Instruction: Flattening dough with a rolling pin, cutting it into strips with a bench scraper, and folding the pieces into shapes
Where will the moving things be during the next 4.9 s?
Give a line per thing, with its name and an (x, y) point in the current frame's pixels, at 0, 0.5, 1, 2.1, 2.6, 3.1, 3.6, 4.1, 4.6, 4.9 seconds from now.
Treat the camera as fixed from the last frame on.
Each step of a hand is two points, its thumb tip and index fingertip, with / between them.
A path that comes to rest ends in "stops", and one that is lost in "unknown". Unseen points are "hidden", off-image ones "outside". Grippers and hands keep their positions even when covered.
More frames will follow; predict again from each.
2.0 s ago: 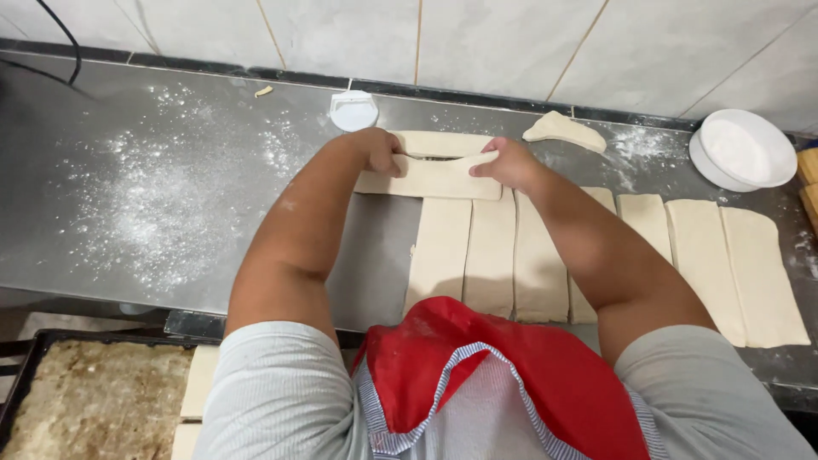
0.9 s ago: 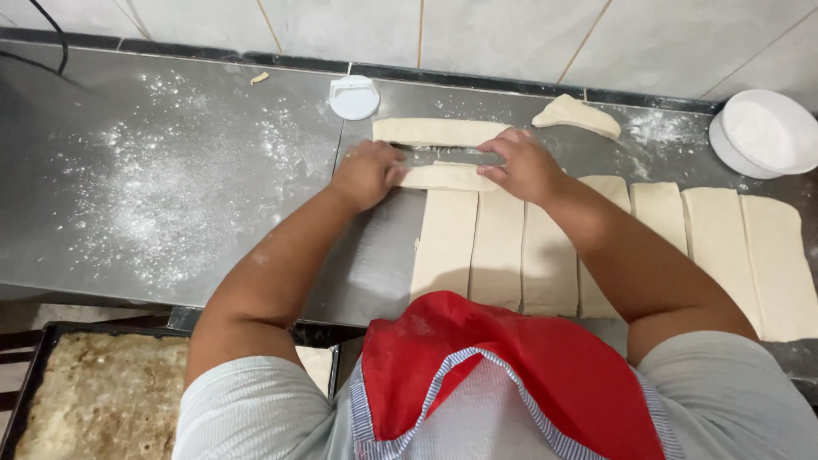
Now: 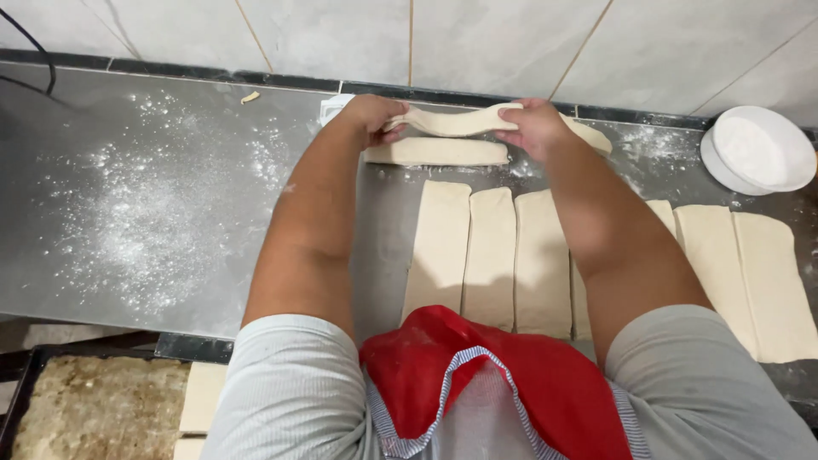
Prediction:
dough strip: (438, 247) (438, 247) (435, 267) (425, 204) (414, 219) (406, 215) (398, 218) (415, 224) stops
dough strip: (491, 256) (491, 256) (491, 256) (491, 256) (491, 256) (490, 267) (488, 279) (511, 287) (502, 283) (414, 263)
left hand: (409, 108)/(405, 110) (426, 165)/(409, 139) (414, 263)/(398, 237) (390, 204)/(388, 176) (371, 225)/(377, 219) (448, 257)/(457, 228) (456, 247)/(465, 227) (495, 266)/(492, 234) (453, 296)/(459, 288) (380, 258)/(376, 237)
right hand: (500, 110)/(511, 106) (462, 167)/(465, 157) (441, 237)/(434, 213) (455, 213)/(468, 190) (462, 249)/(446, 224) (504, 212)/(493, 187) (510, 246)/(513, 222) (556, 290)/(545, 251) (562, 265)/(555, 228) (470, 267)/(473, 240)

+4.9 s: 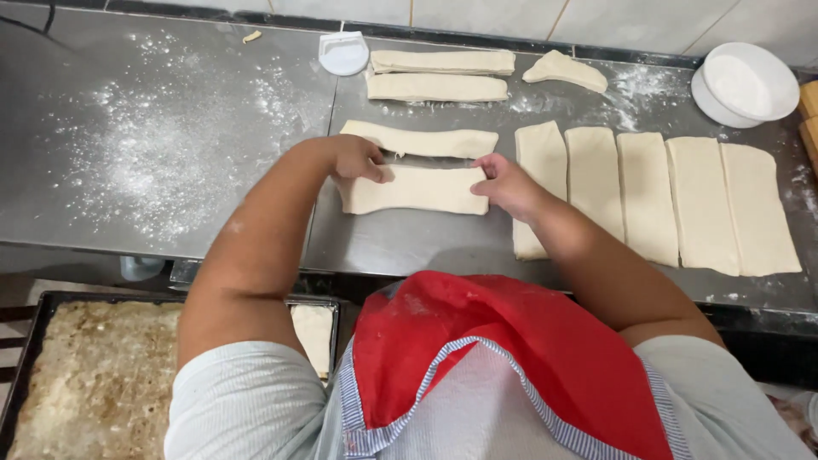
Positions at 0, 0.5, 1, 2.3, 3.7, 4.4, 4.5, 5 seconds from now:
dough strip: (419, 142) (419, 142) (419, 142) (439, 119) (434, 125) stops
left hand: (383, 181)/(378, 166) (390, 195)/(397, 175) (392, 225)/(398, 182) (395, 107)/(390, 105) (372, 194)/(370, 186) (392, 200)/(384, 198) (389, 203)/(384, 201) (418, 246)/(413, 191)
right hand: (470, 191)/(473, 167) (453, 197)/(439, 172) (446, 248)/(431, 199) (488, 113)/(490, 124) (465, 188)/(455, 180) (450, 210)/(439, 195) (449, 208)/(440, 196) (438, 260)/(423, 190)

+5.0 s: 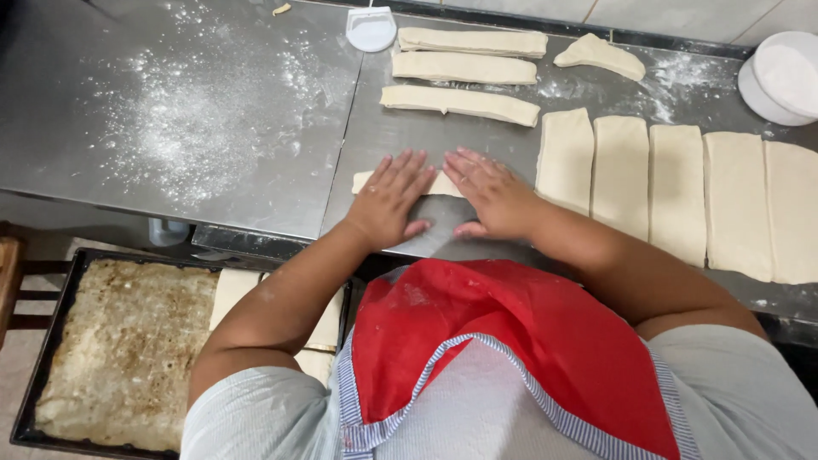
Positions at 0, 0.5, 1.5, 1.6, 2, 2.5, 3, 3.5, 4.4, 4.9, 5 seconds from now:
dough strip: (437, 184) (437, 188) (438, 144) stops
dough strip: (566, 166) (566, 166) (566, 166) (566, 166) (566, 166) (584, 187) (682, 230) (488, 199) (414, 190) (422, 200) (417, 198)
left hand: (435, 225)/(433, 170) (394, 184)/(389, 144) (402, 142)/(393, 109) (440, 178)/(443, 135) (452, 185)/(447, 139) (515, 197)/(503, 141) (552, 237)/(551, 207) (430, 210)/(432, 195) (395, 189)/(402, 183) (387, 225)/(400, 204) (403, 241)/(422, 189)
right hand: (453, 241)/(443, 169) (474, 188)/(480, 150) (462, 171)/(473, 120) (451, 208)/(451, 149) (549, 131)/(550, 102) (553, 151)/(566, 122) (627, 234)/(608, 220) (532, 190)/(547, 165) (469, 204)/(464, 191) (455, 248)/(460, 208) (435, 268)/(443, 196)

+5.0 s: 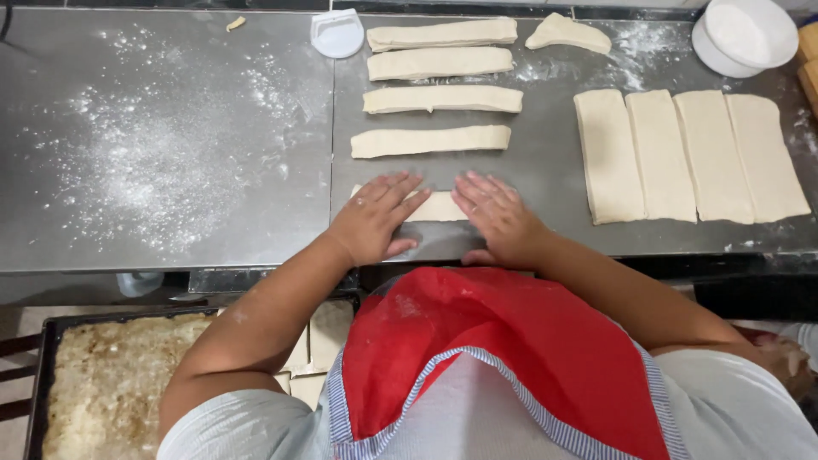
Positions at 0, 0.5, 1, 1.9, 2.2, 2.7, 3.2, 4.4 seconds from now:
dough strip: (437, 206) (444, 206) (441, 181) (429, 182) stops
dough strip: (608, 156) (608, 156) (608, 156) (613, 161) (660, 171) (539, 224) (433, 223) (437, 235)
left hand: (420, 249)/(430, 194) (396, 207)/(392, 174) (380, 176)/(364, 165) (542, 217)/(530, 196) (605, 202)/(586, 161) (488, 227)/(490, 210) (402, 233)/(400, 196) (420, 285)/(425, 229)
right hand: (458, 270)/(452, 197) (482, 206)/(488, 171) (498, 175)/(503, 166) (598, 124)/(602, 103) (662, 177)/(664, 147) (592, 207)/(579, 173) (464, 229)/(471, 197) (465, 281)/(447, 225)

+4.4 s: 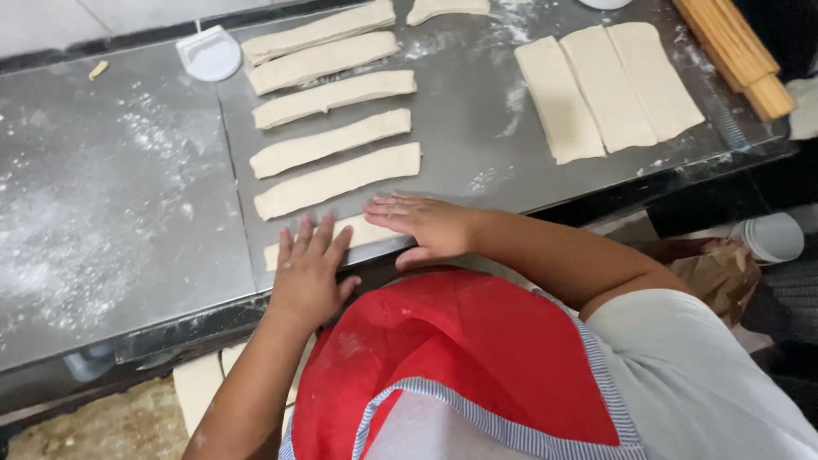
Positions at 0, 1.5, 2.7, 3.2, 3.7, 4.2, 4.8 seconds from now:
dough strip: (358, 233) (410, 220) stops
dough strip: (560, 100) (635, 109) (549, 180) (546, 182) (560, 180) stops
dough strip: (608, 88) (608, 88) (608, 88) (608, 88) (616, 97) (682, 96) (581, 111)
left hand: (359, 286)/(349, 229) (571, 164)/(557, 157) (506, 213)/(516, 197) (506, 247)/(527, 191) (551, 227)/(562, 213) (613, 153)/(582, 104) (538, 101)/(530, 92)
right hand: (397, 271)/(367, 220) (648, 91)/(643, 50) (553, 212)/(545, 179) (570, 137)/(565, 96) (583, 68)/(577, 33) (659, 79)/(663, 55) (614, 86)/(606, 53)

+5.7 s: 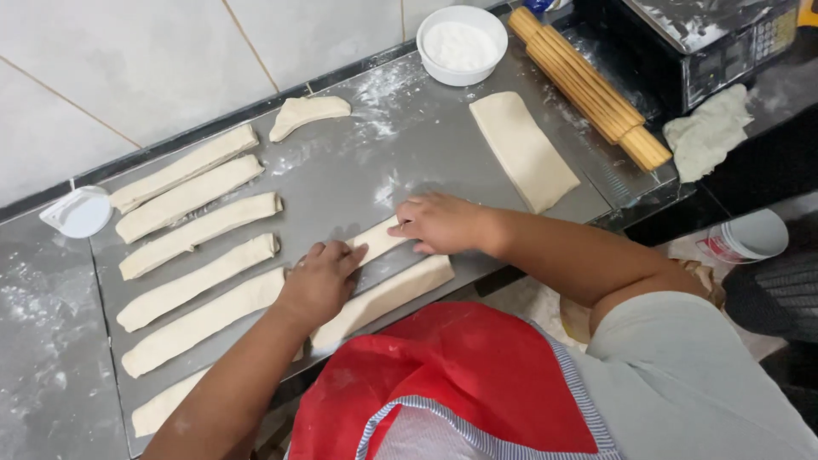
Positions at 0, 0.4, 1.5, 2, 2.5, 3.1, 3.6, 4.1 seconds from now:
dough strip: (523, 151) (523, 151) (512, 159) (408, 175) (356, 188) (360, 198) stops
white flour bowl: (461, 45) (461, 45) (461, 45) (461, 45) (461, 45) (461, 45) (460, 44) outside
left hand: (352, 282)/(363, 252) (369, 291)/(355, 244) (479, 230)/(446, 183) (391, 192)/(387, 180) (335, 206)/(328, 177) (331, 226)/(337, 217) (365, 246)/(353, 202) (380, 229)/(365, 187)
right hand: (416, 247)/(397, 233) (422, 254)/(393, 214) (492, 138)/(495, 118) (439, 139)/(417, 113) (388, 166)/(387, 140) (397, 188)/(380, 188) (449, 90)/(458, 59) (603, 9)/outside

